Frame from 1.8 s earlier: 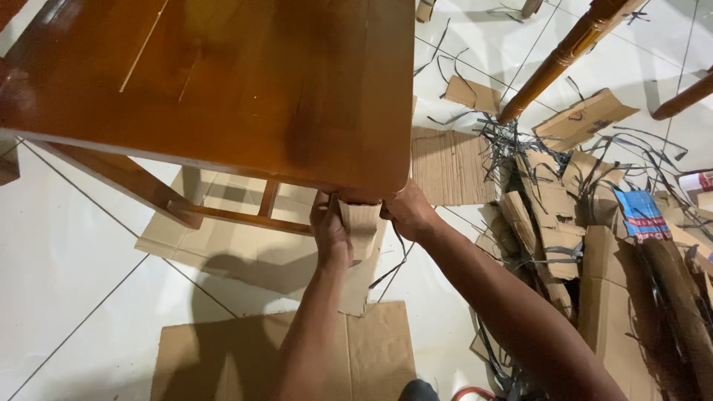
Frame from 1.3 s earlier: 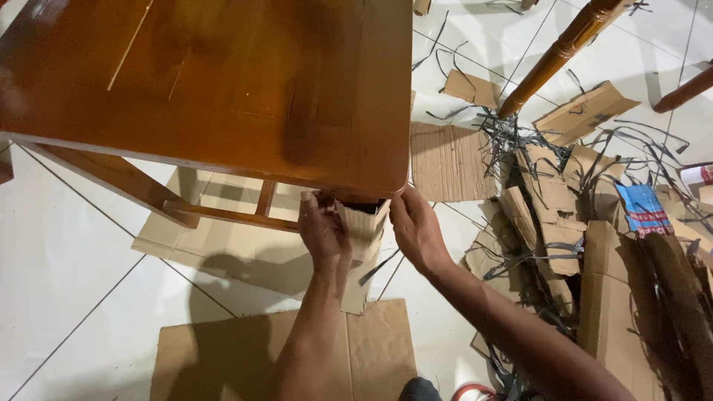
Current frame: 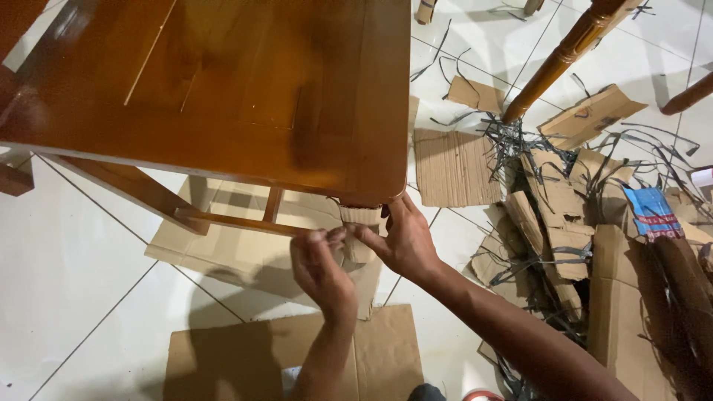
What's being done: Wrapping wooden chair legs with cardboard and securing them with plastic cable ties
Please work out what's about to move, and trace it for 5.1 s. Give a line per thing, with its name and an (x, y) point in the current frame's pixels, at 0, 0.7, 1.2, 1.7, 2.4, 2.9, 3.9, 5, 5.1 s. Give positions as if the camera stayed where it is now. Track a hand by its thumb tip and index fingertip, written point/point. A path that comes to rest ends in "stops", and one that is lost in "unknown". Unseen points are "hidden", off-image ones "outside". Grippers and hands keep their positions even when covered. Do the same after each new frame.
left hand: (314, 231)/(325, 237) (359, 245)/(367, 252) (373, 251)/(382, 243) (384, 256)/(383, 250) (359, 247)/(363, 250) (369, 251)/(371, 252) (371, 251)/(359, 243) (364, 254)/(378, 255) (365, 253)/(375, 254)
right hand: (353, 227)/(378, 209) (385, 235)/(386, 241) (380, 240)/(375, 244) (374, 244)/(381, 240) (375, 248)/(378, 238) (380, 248)/(372, 241) (379, 247)/(375, 248) (398, 221)/(380, 220) (388, 221)/(396, 229)

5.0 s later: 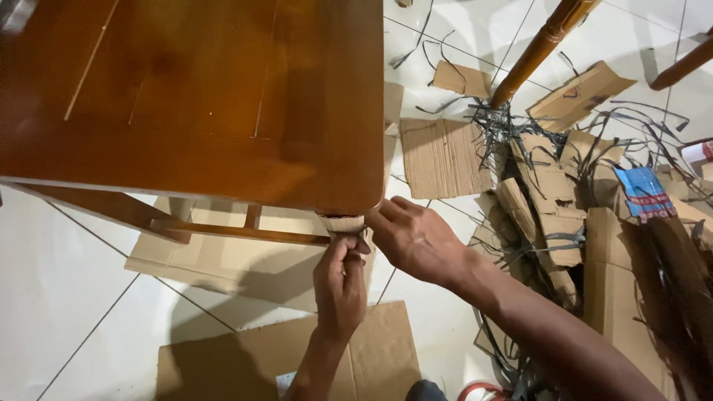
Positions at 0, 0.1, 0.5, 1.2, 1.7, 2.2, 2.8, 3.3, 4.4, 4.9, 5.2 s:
left hand: (349, 258)/(363, 258) (350, 258)/(361, 258) (361, 256)/(373, 258) (342, 246)/(357, 240) (357, 257)/(359, 252) (348, 235)/(353, 229) (352, 233)/(355, 232) (352, 238)/(352, 235) (349, 246)/(349, 239) (348, 242)/(350, 236) (348, 239)/(351, 233)
right hand: (383, 222)/(362, 223) (371, 222)/(381, 230) (365, 215)/(368, 233) (382, 241)/(371, 241) (366, 249)/(361, 238) (365, 240)/(363, 233) (365, 237)/(362, 235) (371, 238)/(369, 242) (367, 244)/(362, 238) (364, 246)/(362, 240) (370, 250)/(370, 246)

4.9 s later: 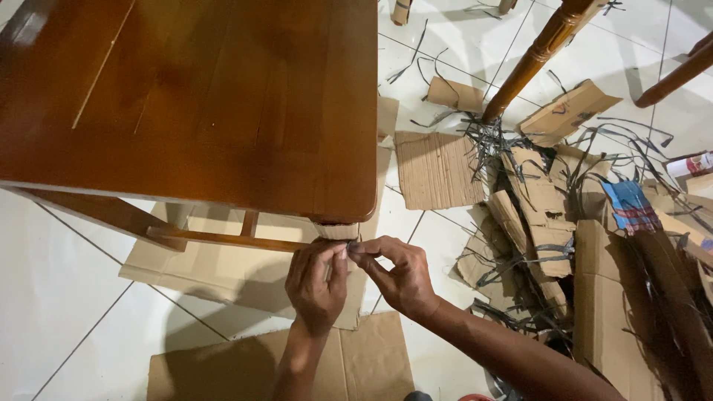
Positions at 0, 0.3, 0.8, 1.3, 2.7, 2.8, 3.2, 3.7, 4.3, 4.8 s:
left hand: (340, 252)/(342, 246) (340, 249)/(343, 243) (341, 249)/(341, 244) (347, 251)/(354, 250) (349, 252)/(355, 253) (350, 250)/(355, 255) (354, 252)/(357, 258) (351, 249)/(360, 252) (344, 248)/(361, 253) (356, 254)/(335, 226)
right hand: (356, 257)/(354, 251) (361, 260)/(361, 256) (365, 267)/(369, 268) (363, 269)/(364, 270) (360, 263)/(359, 283) (359, 266)/(360, 288) (354, 271)/(355, 282) (354, 274)/(356, 286) (347, 287)/(365, 300) (361, 281)/(362, 239)

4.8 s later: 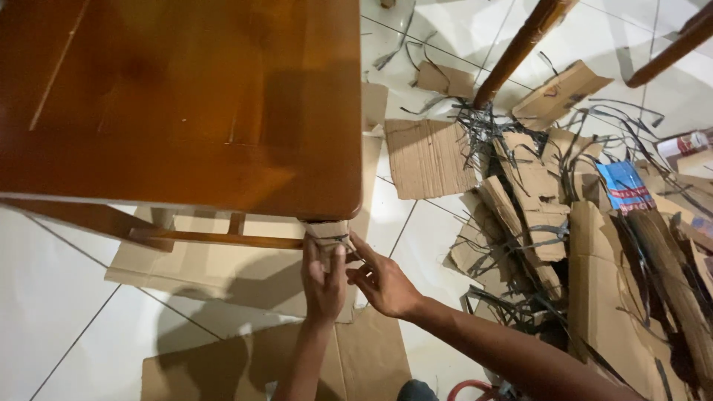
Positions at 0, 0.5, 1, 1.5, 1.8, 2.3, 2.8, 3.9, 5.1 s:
black plastic tie strip: hidden (621, 380) (621, 380) (621, 380) (620, 382) (467, 301) (418, 269) (384, 259) (385, 276)
left hand: (346, 247)/(324, 220) (386, 295)/(378, 282) (434, 297)/(438, 293) (429, 301)/(435, 299) (436, 306)/(441, 304) (453, 313)/(453, 295) (377, 265)/(374, 268) (388, 271)/(399, 272) (326, 237)/(320, 225)
right hand: (353, 274)/(352, 232) (458, 271)/(460, 263) (480, 276)/(479, 263) (463, 280)/(459, 270) (544, 309)/(543, 292) (469, 309)/(470, 317) (462, 273)/(462, 279) (406, 288)/(402, 290) (351, 224)/(343, 231)

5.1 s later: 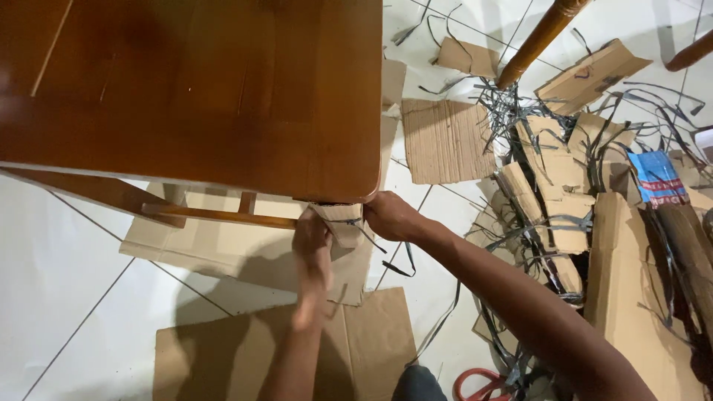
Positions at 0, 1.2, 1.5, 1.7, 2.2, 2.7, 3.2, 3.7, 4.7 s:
black plastic tie strip: (401, 261) (357, 271) (353, 259) (351, 253) (351, 249) (355, 249) (356, 251) (361, 241) (362, 243)
left hand: (341, 219)/(336, 206) (349, 256)/(358, 252) (349, 254)/(359, 253) (349, 257)/(361, 253) (360, 265)/(360, 258) (358, 249)/(362, 254) (358, 251)/(362, 261) (356, 254)/(362, 258) (341, 252)/(348, 244)
right hand: (367, 206)/(358, 213) (360, 261)/(362, 263) (355, 266)/(349, 261) (356, 283)/(360, 282) (354, 244)/(356, 253) (372, 255)/(376, 261) (377, 260)/(378, 266) (380, 247)/(374, 235) (366, 246)/(370, 250)

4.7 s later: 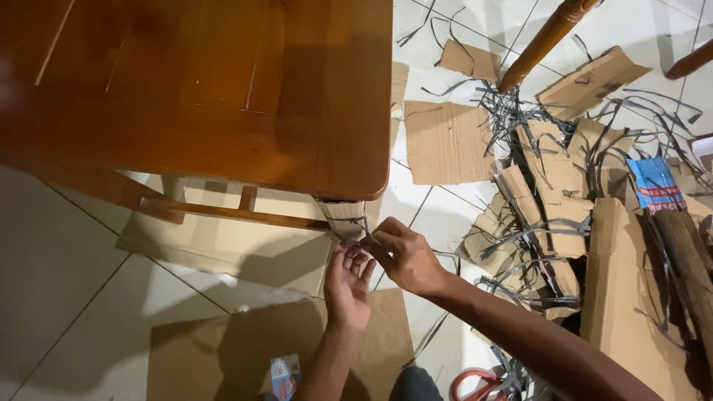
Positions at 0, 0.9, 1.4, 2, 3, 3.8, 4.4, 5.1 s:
left hand: (341, 251)/(348, 243) (360, 249)/(357, 253) (349, 252)/(348, 265) (353, 246)/(361, 259) (353, 264)/(363, 267) (348, 254)/(355, 246) (359, 241)/(356, 241) (355, 242)/(354, 238)
right hand: (366, 245)/(371, 250) (374, 246)/(370, 242) (381, 218)/(393, 222) (367, 182)/(362, 194) (368, 238)/(370, 245) (365, 240)/(360, 243) (366, 246)/(363, 247) (364, 239)/(363, 242)

